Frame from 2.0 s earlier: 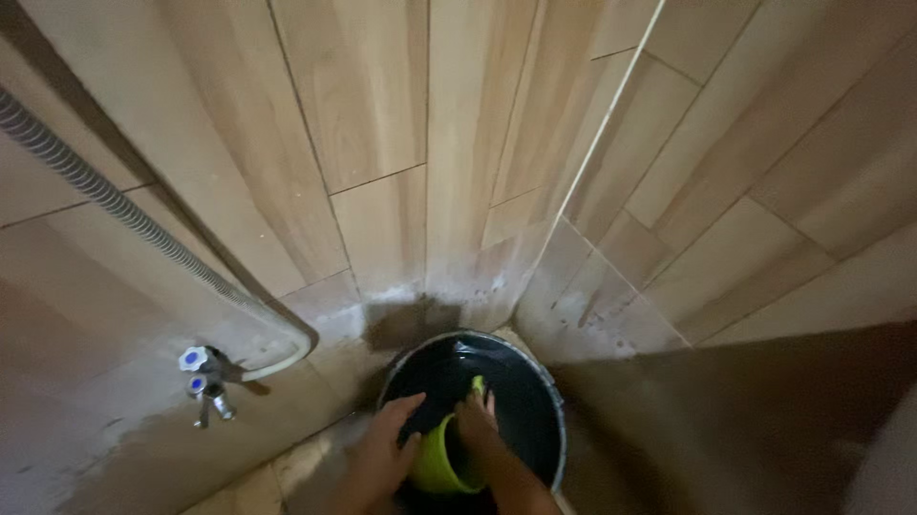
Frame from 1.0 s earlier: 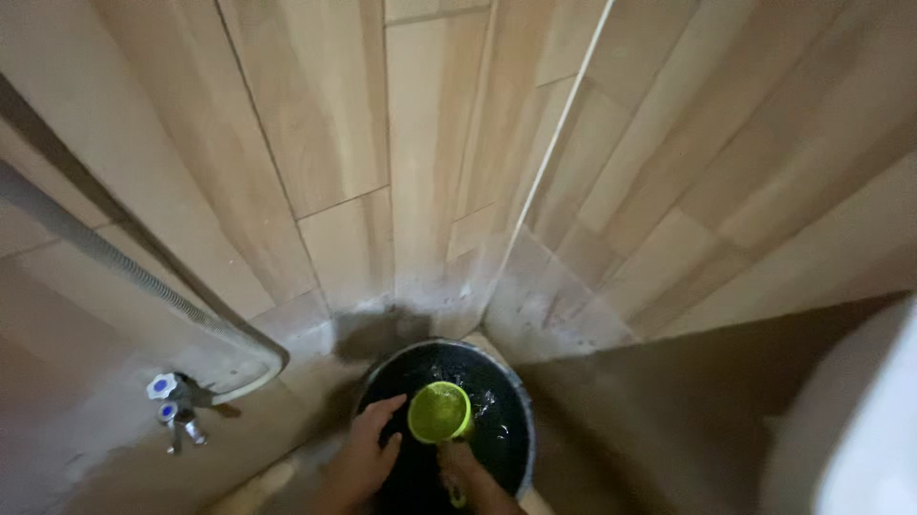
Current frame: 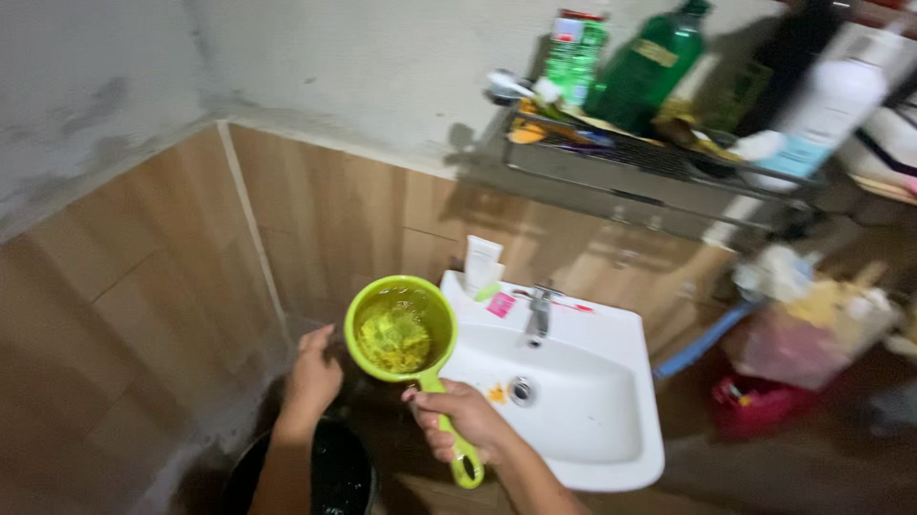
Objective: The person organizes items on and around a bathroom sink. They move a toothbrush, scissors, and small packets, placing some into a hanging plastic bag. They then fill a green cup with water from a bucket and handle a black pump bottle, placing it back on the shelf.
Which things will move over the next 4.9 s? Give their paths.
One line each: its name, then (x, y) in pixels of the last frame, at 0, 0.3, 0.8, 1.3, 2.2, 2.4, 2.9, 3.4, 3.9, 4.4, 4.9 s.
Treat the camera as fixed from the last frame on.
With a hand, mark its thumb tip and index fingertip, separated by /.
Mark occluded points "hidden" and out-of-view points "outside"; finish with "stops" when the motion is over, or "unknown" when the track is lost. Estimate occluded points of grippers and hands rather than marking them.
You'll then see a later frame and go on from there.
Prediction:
green plastic water dipper: (405, 340) (504, 322) (587, 346) (602, 336) (681, 355) (681, 353) (674, 340) (658, 329) (612, 362) (559, 378) (539, 372)
left hand: (329, 353)/(329, 326) (455, 345)/(447, 333) (515, 382)/(515, 381) (525, 362)/(523, 362) (582, 291)/(580, 292) (577, 292)/(578, 290) (582, 301)/(579, 298) (577, 296)/(578, 292) (501, 312)/(504, 301) (447, 351)/(449, 343) (459, 367)/(462, 361)
right hand: (421, 399)/(411, 399) (524, 382)/(510, 375) (593, 399)/(589, 396) (606, 387)/(604, 384) (690, 390)/(677, 390) (691, 390)/(678, 389) (693, 374)/(679, 373) (676, 366)/(664, 366) (638, 410)/(624, 405) (539, 405)/(544, 414) (503, 375)/(505, 384)

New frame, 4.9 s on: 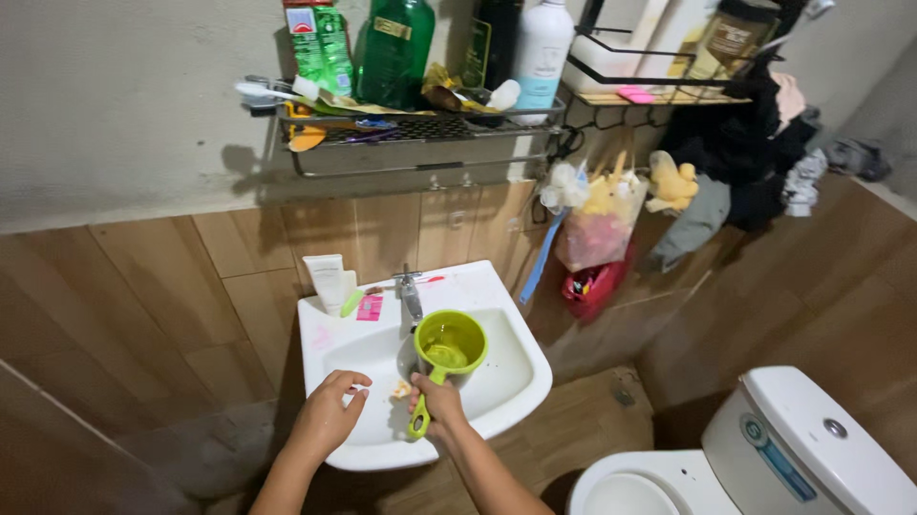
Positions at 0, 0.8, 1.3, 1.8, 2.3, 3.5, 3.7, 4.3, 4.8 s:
purple and white toothbrush: (791, 29) (791, 29) (791, 29) (814, 22) outside outside outside (290, 81) (276, 88)
left hand: (365, 392)/(367, 385) (422, 372)/(426, 361) (475, 304)/(475, 294) (502, 273)/(498, 266) (500, 278)/(498, 269) (353, 343)/(352, 332) (333, 355)/(332, 344) (309, 376)/(308, 364) (317, 372)/(319, 359)
right hand: (414, 374)/(419, 381) (475, 371)/(472, 357) (709, 155)/(701, 153) (785, 34)/(787, 33) (825, 5)/(828, 0) outside (272, 9)/outside (280, 89)/(282, 78) (275, 105)/(269, 77)

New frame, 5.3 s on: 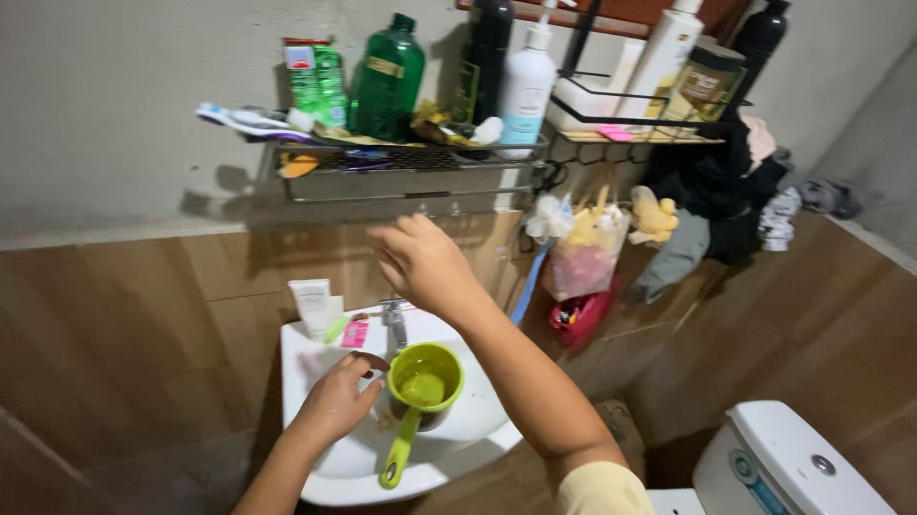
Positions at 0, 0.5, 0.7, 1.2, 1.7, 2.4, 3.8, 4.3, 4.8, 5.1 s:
black pump bottle with green label: (754, 54) (754, 54) (754, 54) (754, 54) (754, 54) (745, 65) (863, 43) (665, 226) (553, 291) (541, 317)
left hand: (379, 383)/(381, 369) (478, 352)/(479, 345) (494, 336)/(494, 329) (505, 311)/(504, 304) (504, 302)/(501, 296) (496, 306)/(494, 298) (521, 308)/(519, 303) (574, 304)/(567, 282) (557, 328)/(537, 300) (539, 358)/(522, 323)
right hand: (379, 255)/(376, 235) (580, 236)/(580, 225) (659, 184)/(663, 176) (754, 111)/(760, 109) (740, 84)/(773, 78) (716, 87)/(743, 80) (869, 32)/(914, 23) (652, 238)/(654, 224) (549, 299)/(549, 281) (548, 293)/(550, 266)

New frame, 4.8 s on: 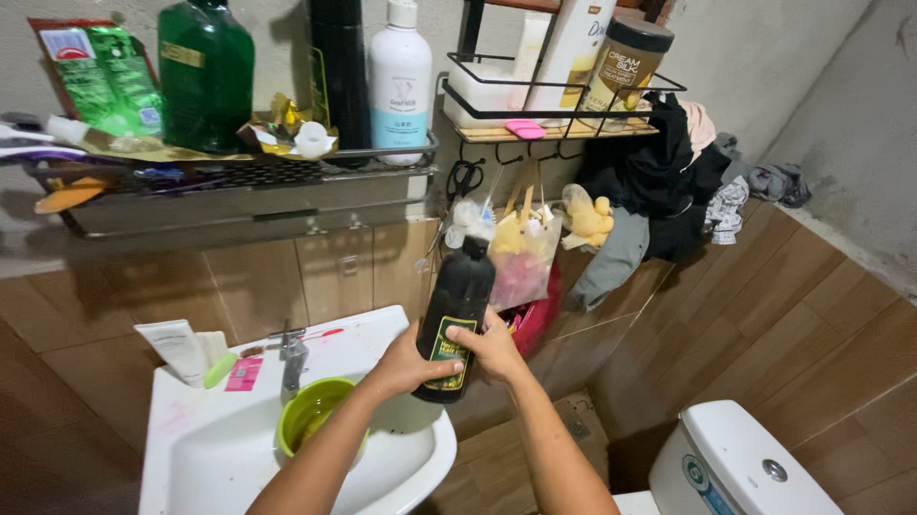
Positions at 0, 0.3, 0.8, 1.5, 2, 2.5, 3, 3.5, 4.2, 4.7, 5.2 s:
black pump bottle with green label: (454, 323) (436, 357) (428, 360) (430, 370) (430, 368) (438, 366) (428, 356) stops
left hand: (458, 368)/(443, 330) (440, 404)/(427, 357) (434, 399)/(422, 365) (434, 407)/(429, 377) (438, 403)/(436, 374) (445, 391)/(424, 344) (449, 376)/(426, 346) (455, 376)/(419, 339) (448, 372)/(419, 342) (454, 375)/(418, 345) (456, 376)/(423, 339)
right hand: (453, 330)/(456, 306) (447, 326)/(453, 291) (431, 331)/(445, 305) (461, 311)/(445, 284) (445, 328)/(438, 299) (439, 344)/(446, 312) (418, 353)/(434, 320) (411, 346)/(420, 317) (410, 347)/(423, 318) (411, 348)/(427, 305) (412, 343)/(416, 315)

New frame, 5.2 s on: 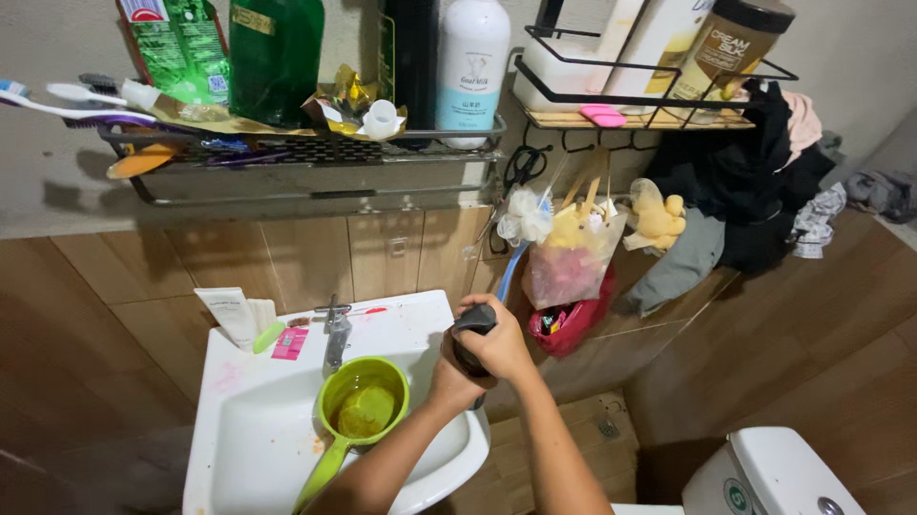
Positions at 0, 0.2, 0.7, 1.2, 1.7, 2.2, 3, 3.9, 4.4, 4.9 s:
black pump bottle with green label: (473, 348) (471, 348) (470, 349) (464, 341) (420, 341) (289, 361) (248, 397) (257, 397) (267, 390) (279, 382)
left hand: (499, 370)/(468, 327) (503, 367)/(468, 325) (498, 369)/(466, 327) (493, 363)/(459, 318) (444, 368)/(413, 313) (323, 381)/(279, 337) (276, 418)/(242, 365) (285, 415)/(250, 364) (297, 410)/(262, 360) (310, 402)/(275, 354)
right hand: (458, 332)/(465, 303) (459, 332)/(466, 309) (458, 332)/(465, 308) (457, 346)/(487, 277) (512, 313)/(495, 299) (416, 357)/(409, 361) (343, 419)/(352, 413) (353, 411)/(357, 406) (349, 399)/(359, 395) (339, 388)/(345, 388)

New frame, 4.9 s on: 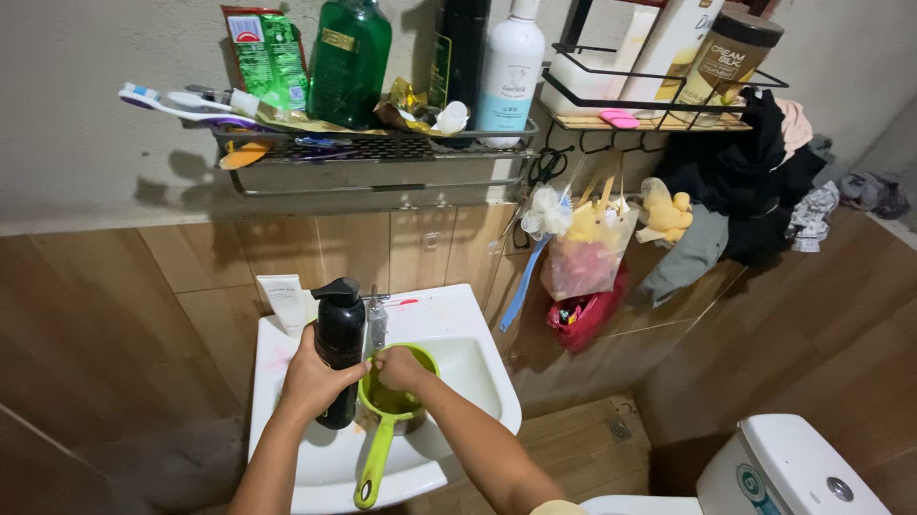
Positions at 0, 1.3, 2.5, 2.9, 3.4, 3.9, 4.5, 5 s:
black pump bottle with green label: (338, 349) (450, 309) (457, 306) stops
small white packet: hidden hidden hidden (626, 192) (625, 195) (650, 182) (626, 193) hidden
left hand: (366, 366)/(332, 326) (474, 327)/(442, 288) (482, 320)/(447, 281) stops
right hand: (375, 370)/(380, 370) (639, 216)/(638, 209) (618, 206)/(620, 206) (638, 195)/(636, 196) (636, 196)/(633, 197) (652, 185)/(649, 186) (638, 192)/(640, 194) (623, 206)/(625, 201)

